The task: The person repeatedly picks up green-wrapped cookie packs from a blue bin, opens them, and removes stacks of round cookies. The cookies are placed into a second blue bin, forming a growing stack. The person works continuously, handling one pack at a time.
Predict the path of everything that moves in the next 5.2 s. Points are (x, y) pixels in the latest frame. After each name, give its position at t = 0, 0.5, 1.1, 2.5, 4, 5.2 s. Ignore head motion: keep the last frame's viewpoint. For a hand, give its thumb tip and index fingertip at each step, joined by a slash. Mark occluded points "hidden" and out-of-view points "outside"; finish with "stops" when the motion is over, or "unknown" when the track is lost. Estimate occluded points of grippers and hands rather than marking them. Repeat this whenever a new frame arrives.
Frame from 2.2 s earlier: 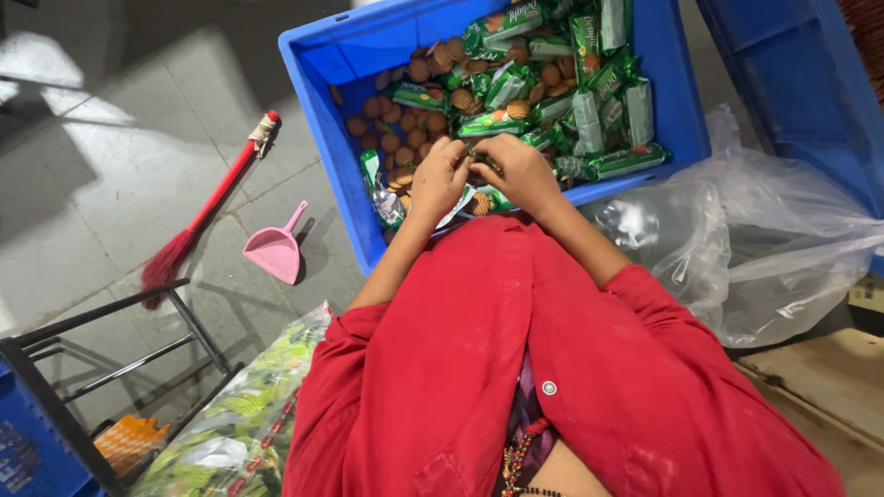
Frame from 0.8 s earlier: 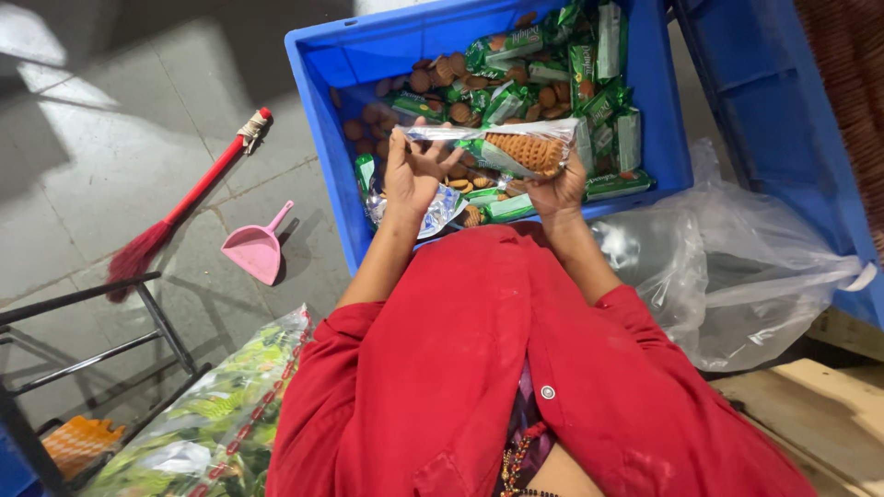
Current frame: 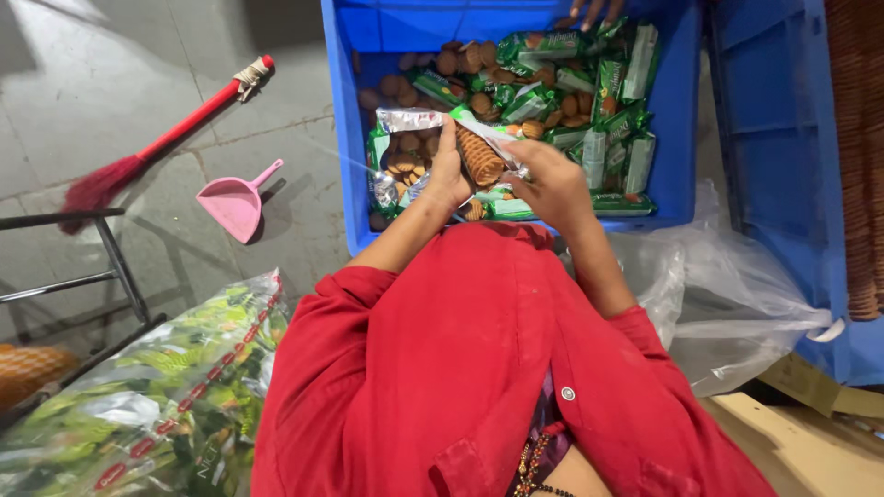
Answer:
green cookie pack wrapper: (463, 127) (446, 119) (451, 113) (458, 190) (470, 168) (488, 134)
stack of round cookies: (478, 156) (485, 171) (488, 172) outside outside hidden
small stack of round cookies: hidden hidden hidden (455, 189) (478, 171) (491, 156)
left hand: (445, 117)/(485, 122) (456, 117)/(474, 127) (462, 118)/(475, 122) (440, 162)/(462, 158) (464, 145)/(477, 159) (481, 128)/(495, 142)
right hand: (506, 176)/(511, 144) (487, 200)/(473, 149) (491, 210)/(486, 153) outside outside (506, 135)/(510, 136)

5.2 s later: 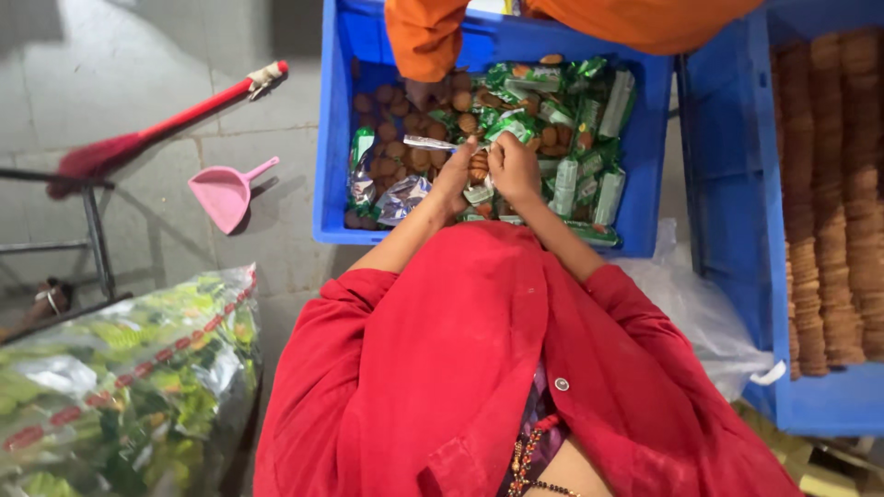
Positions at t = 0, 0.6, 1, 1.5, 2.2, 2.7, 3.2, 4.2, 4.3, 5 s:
green cookie pack wrapper: (477, 144) (472, 148) (475, 163) (398, 204) (396, 204) (403, 206) (435, 204) (372, 200) (366, 203) (351, 211)
small stack of round cookies: (478, 166) (477, 164) (510, 174) outside (865, 314) outside hidden hidden hidden hidden
left hand: (470, 137)/(483, 153) (460, 139)/(483, 153) (453, 154)/(466, 150) (421, 207)/(413, 202) (424, 220)/(416, 210) (433, 225)/(422, 213) (444, 223)/(447, 203) (359, 185)/(359, 176) (366, 185)/(366, 178) (402, 209)/(404, 200)
right hand: (494, 146)/(499, 148) (490, 177)/(495, 146) (513, 188)/(525, 157) outside (860, 327)/(880, 305) (880, 304)/outside outside (447, 201)/(458, 179) (443, 204)/(456, 183) (460, 196)/(459, 174)

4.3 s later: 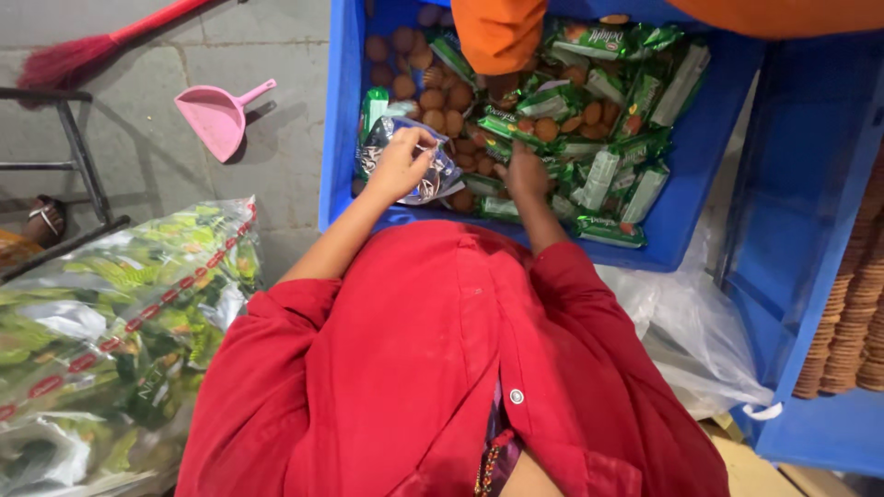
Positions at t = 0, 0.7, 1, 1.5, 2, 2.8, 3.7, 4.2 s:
green cookie pack wrapper: (418, 163) (391, 156) stops
green cookie pack wrapper: (511, 133) (521, 142) (519, 154) (527, 110) (503, 118) (545, 185) (527, 174) (508, 165)
stack of round cookies: hidden hidden hidden hidden hidden hidden (512, 196) (521, 177)
left hand: (428, 151)/(428, 140) (458, 175)/(460, 162) (529, 192)/(529, 136) (521, 95)/(539, 78) (492, 86)/(498, 87) (538, 150)/(565, 162) (521, 170)/(537, 169) (493, 142)/(515, 128)
right hand: (498, 166)/(516, 144) (525, 168)/(528, 138) (514, 175)/(521, 148) (548, 204)/(573, 141) (553, 157)/(552, 136) (553, 150)/(555, 146) (558, 143)/(572, 124) (531, 198)/(544, 161)

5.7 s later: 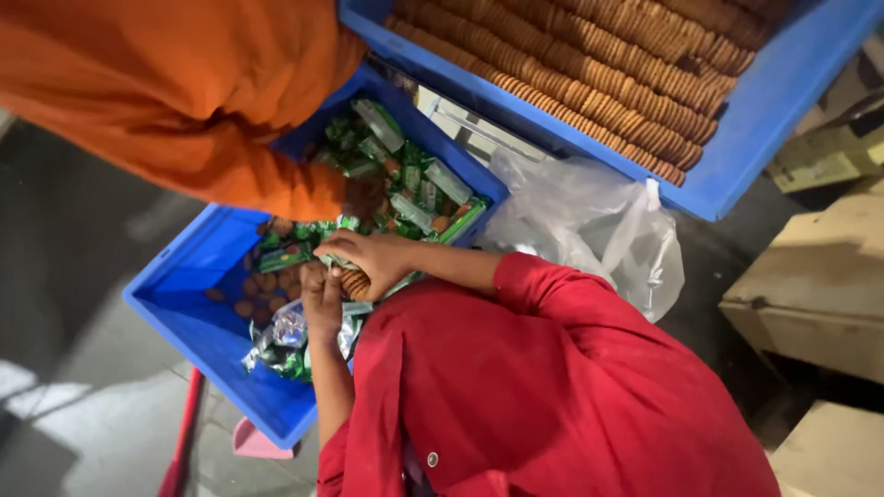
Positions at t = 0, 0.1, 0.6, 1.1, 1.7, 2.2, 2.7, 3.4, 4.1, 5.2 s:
green cookie pack wrapper: (336, 261) (340, 259) (343, 236) (331, 249) (342, 241) (269, 323) stops
stack of round cookies: (355, 282) (355, 280) (354, 264) (341, 270) (340, 270) (358, 231) (363, 237) (627, 132) (753, 79) (760, 102)
left hand: (336, 270)/(335, 276) (332, 267)/(330, 266) (332, 229)/(338, 233) (323, 238)/(342, 228) (317, 238)/(332, 236) (339, 234)/(360, 222) (358, 236)/(360, 223) (360, 264)/(349, 259) (375, 304)/(369, 301) (374, 306)/(370, 305)
right hand: (372, 299)/(318, 252) (371, 301)/(319, 251) (365, 295)/(324, 240) (363, 299)/(313, 235) (356, 296)/(306, 253) (360, 275)/(330, 204) (370, 272)/(347, 198) (628, 170)/(622, 93) (785, 92)/(730, 61) (785, 121)/(752, 70)

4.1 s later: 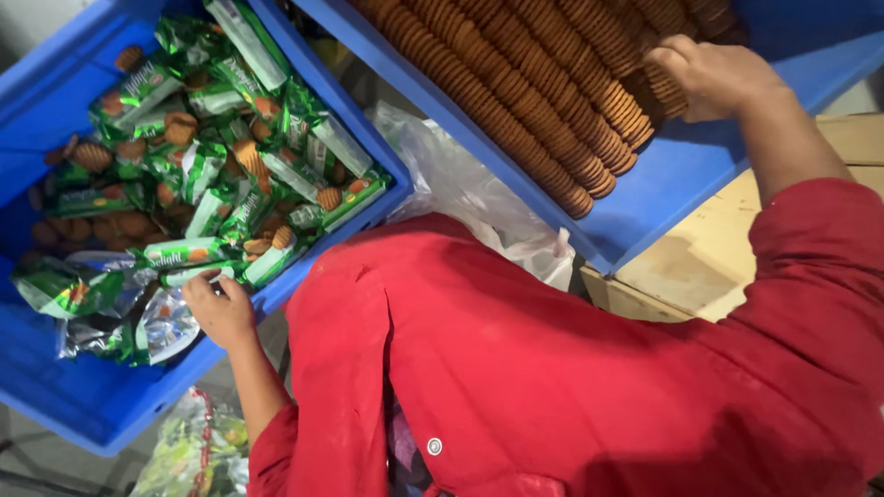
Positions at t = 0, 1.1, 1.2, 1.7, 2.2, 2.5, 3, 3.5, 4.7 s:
stack of round cookies: (666, 86) (666, 108) (669, 111) (673, 106) (672, 103) (664, 96) (643, 116) stops
left hand: (225, 278)/(218, 274) (225, 281)/(219, 279) (224, 281)/(218, 278) (227, 278)/(222, 278) (250, 266)/(251, 266) stops
right hand: (690, 108)/(650, 58) (682, 133)/(667, 69) (675, 138)/(682, 80) (681, 142)/(692, 93) (669, 130)/(700, 104) (670, 141)/(701, 109) (645, 141)/(673, 114) (647, 140)/(651, 120) (635, 139)/(652, 105)

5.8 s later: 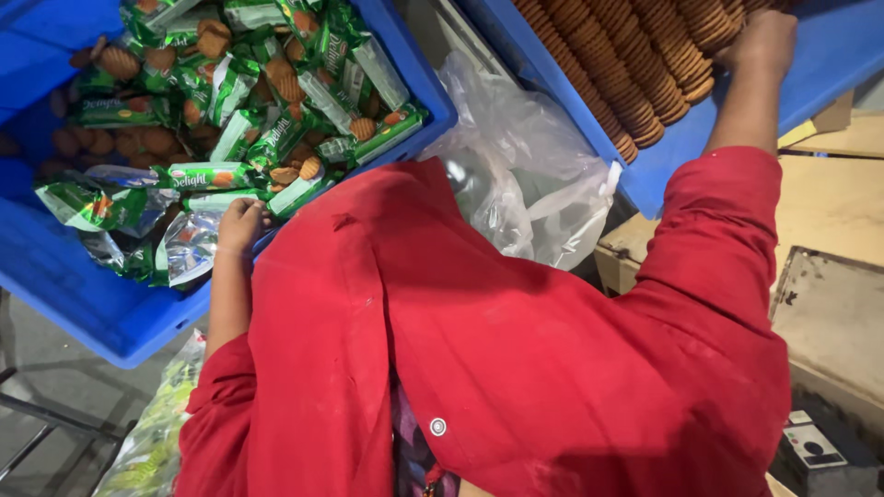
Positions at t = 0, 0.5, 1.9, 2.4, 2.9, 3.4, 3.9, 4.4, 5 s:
green cookie pack wrapper: (94, 206) (94, 206) (94, 206) (94, 206) (92, 137) hidden hidden hidden hidden
green cookie pack: (207, 177) (207, 177) (211, 197) (203, 195) (129, 217) (155, 214) (147, 210) (152, 209) (123, 198)
left hand: (262, 199)/(263, 200) (263, 202)/(266, 203) (191, 220)/(196, 215) (191, 208)/(204, 188) (193, 205)/(141, 180) (191, 221)/(161, 188) (195, 205)/(152, 179) (131, 192)/(142, 183) (125, 181)/(118, 152)
right hand: (706, 47)/(744, 20) (707, 48)/(720, 35) (238, 184)/(218, 157) (241, 176)/(244, 184) (186, 205)/(162, 201) (180, 187)/(184, 177) (170, 212)/(173, 191) (198, 199)/(171, 167) (195, 217)/(167, 170)

